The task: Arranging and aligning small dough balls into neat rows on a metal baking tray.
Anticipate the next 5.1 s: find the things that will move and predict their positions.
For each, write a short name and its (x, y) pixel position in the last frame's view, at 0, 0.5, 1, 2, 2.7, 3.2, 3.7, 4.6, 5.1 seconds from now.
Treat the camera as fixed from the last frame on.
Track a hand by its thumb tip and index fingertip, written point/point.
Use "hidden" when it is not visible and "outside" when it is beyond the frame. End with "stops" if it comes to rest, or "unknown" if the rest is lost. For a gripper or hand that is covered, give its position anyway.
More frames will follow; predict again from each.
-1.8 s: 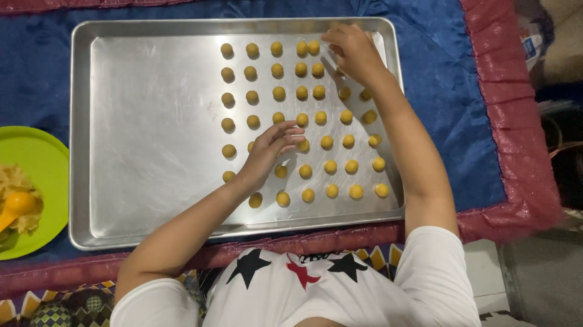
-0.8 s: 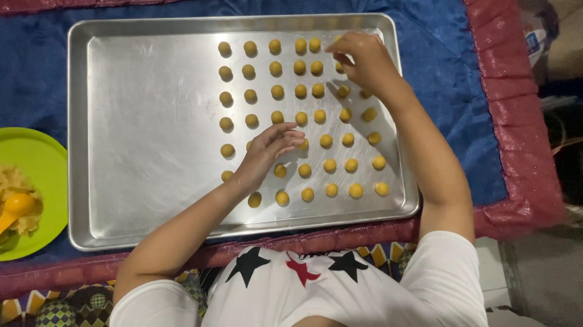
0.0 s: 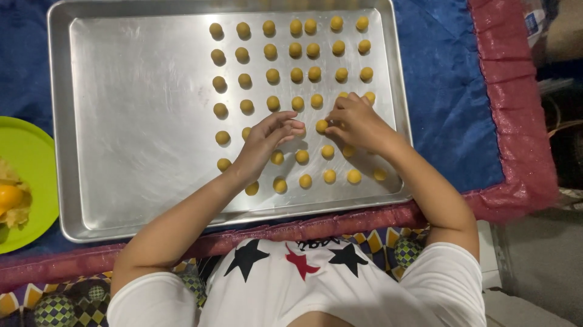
yellow dough ball: (296, 27) (296, 27) (296, 27) (296, 27) (296, 27) (296, 27) (296, 27) (308, 27) (306, 26)
yellow dough ball: (295, 50) (295, 50) (295, 50) (295, 50) (295, 50) (295, 50) (295, 50) (310, 51) (308, 49)
yellow dough ball: (316, 101) (316, 101) (318, 100) (329, 111) stops
yellow dough ball: (322, 126) (327, 138) stops
yellow dough ball: (328, 152) (328, 152) (328, 152) (328, 154) (335, 162) stops
yellow dough ball: (330, 176) (330, 176) (330, 176) (330, 176) (334, 175) (340, 187) stops
left hand: (287, 126)/(297, 114) (288, 128)/(298, 115) (312, 151)/(315, 126) (296, 140)/(307, 113) (303, 145)/(319, 131) (268, 93)/(268, 56) (294, 13)/(301, 8) (297, 11)/(319, 27) (295, 12)/(302, 12)
right hand: (326, 133)/(331, 125) (350, 96)/(345, 89) (324, 102)/(320, 92) (329, 154)/(329, 144) (339, 175)/(341, 168) (355, 140)/(351, 112) (333, 7)/(324, 7) (323, 13)/(301, 14) outside

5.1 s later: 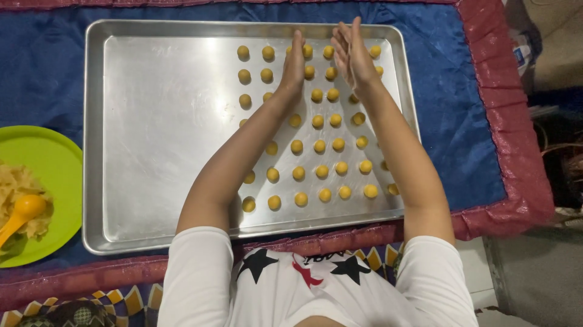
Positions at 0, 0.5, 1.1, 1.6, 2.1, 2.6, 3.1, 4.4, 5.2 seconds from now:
yellow dough ball: (317, 94) (317, 94) (314, 89) (313, 88) (309, 87) stops
yellow dough ball: (318, 121) (318, 121) (316, 115) (315, 112) (313, 113) (310, 110) (310, 109) (310, 115) (310, 115)
left hand: (297, 38)/(303, 39) (299, 39)/(305, 43) (308, 77)/(307, 79) (304, 74)/(302, 79) (302, 75)/(304, 78) (299, 83)/(301, 78) (308, 116)/(305, 109) (266, 101)/(285, 76) (292, 147)/(297, 138)
right hand: (358, 26)/(339, 23) (321, 41)/(310, 42) (329, 77)/(326, 70) (324, 79)/(320, 74) (320, 78)/(316, 74) (366, 64)/(352, 49) (344, 126)/(342, 113) (404, 96)/(406, 77) (342, 140)/(341, 133)

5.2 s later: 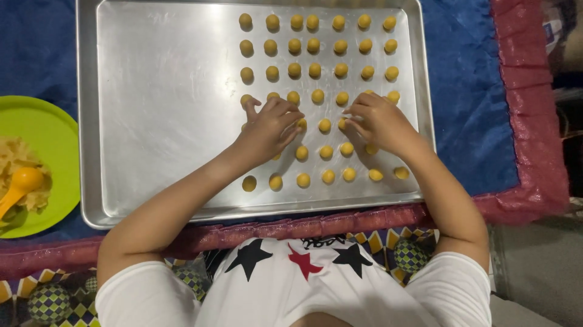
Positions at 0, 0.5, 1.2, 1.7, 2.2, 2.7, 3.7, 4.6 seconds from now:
yellow dough ball: (324, 125) (317, 123) (314, 121) (314, 121) (314, 121) (314, 121) (313, 117) (313, 110)
yellow dough ball: (326, 152) (326, 152) (326, 152) (326, 152) (326, 152) (326, 152) (326, 152) (318, 139)
yellow dough ball: (346, 149) (346, 149) (346, 149) (346, 149) (346, 149) (346, 149) (346, 149) (338, 138)
left hand: (296, 129)/(301, 119) (318, 128)/(315, 116) (310, 94)/(312, 94) (298, 75)/(310, 67) (295, 78)/(312, 57) (299, 97)/(315, 92) (297, 131)/(304, 126) (317, 150)/(321, 139)
right hand: (349, 123)/(348, 116) (340, 130)/(343, 122) (343, 102)/(342, 89) (347, 74)/(336, 64) (352, 74)/(338, 58) (352, 96)/(340, 90) (364, 123)/(353, 120) (336, 144)/(334, 136)

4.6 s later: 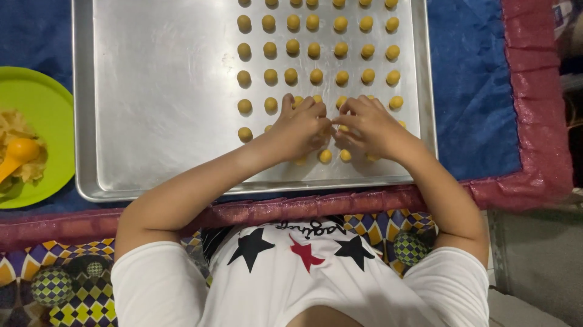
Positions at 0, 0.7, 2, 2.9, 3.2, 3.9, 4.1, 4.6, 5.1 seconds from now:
yellow dough ball: (293, 22) (293, 22) (293, 22) (293, 22) (293, 22) (293, 22) (293, 22) (305, 16) (302, 19)
left hand: (320, 141)/(324, 130) (315, 130)/(319, 121) (310, 154)/(317, 128) (312, 128)/(309, 118) (302, 120)/(303, 107) outside outside outside outside
right hand: (340, 135)/(338, 127) (339, 127)/(338, 117) (354, 157)/(356, 153) (357, 129)/(354, 119) (363, 132)/(357, 119) outside outside outside outside

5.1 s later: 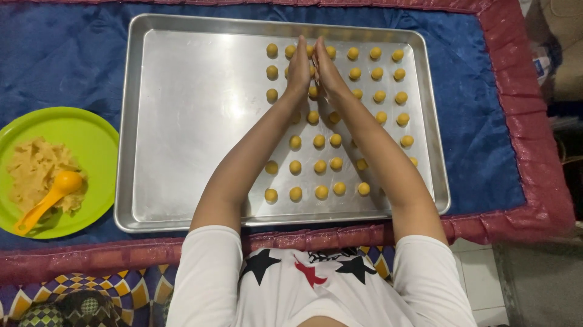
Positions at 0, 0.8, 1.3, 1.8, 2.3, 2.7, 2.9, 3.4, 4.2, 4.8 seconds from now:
left hand: (301, 41)/(316, 47) (297, 43)/(301, 46) (291, 57)/(298, 57) (304, 72)/(306, 78) (302, 78)/(303, 72) (305, 129)/(306, 88) (306, 130)/(309, 89) (307, 127)/(309, 88) (305, 138)/(311, 90) (285, 122)/(305, 112)
right hand: (321, 43)/(304, 42) (320, 42)/(312, 45) (344, 46)/(327, 45) (327, 72)/(321, 76) (342, 76)/(341, 58) (360, 84)/(357, 70) (364, 86)/(360, 70) (359, 93)/(355, 77) (378, 88)/(376, 71) (334, 131)/(331, 122)

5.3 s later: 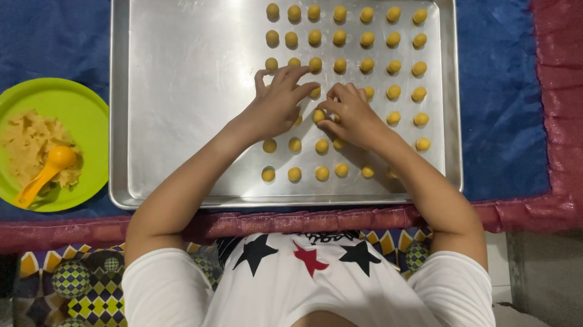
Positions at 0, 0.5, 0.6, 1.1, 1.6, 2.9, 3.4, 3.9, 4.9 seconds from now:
yellow dough ball: (322, 146) (322, 146) (322, 146) (322, 146) (323, 142) (318, 139) (316, 139) (314, 136) (311, 130)
yellow dough ball: (322, 174) (322, 174) (322, 174) (322, 174) (322, 174) (322, 174) (322, 174) (326, 165) (310, 159)
left hand: (293, 108)/(315, 87) (308, 120)/(314, 99) (311, 122)/(315, 105) (311, 131)/(321, 114) (318, 148)/(319, 136) (312, 144)/(312, 127) (313, 144)/(314, 133) (320, 169)/(324, 149) (303, 168)/(310, 145)
right hand: (318, 125)/(320, 112) (347, 97)/(346, 85) (358, 96)/(356, 86) (344, 120)/(347, 110) (343, 150)/(351, 141) (355, 139)/(355, 129) (347, 145)/(352, 137) (349, 164)/(350, 154) (355, 164)/(354, 148)

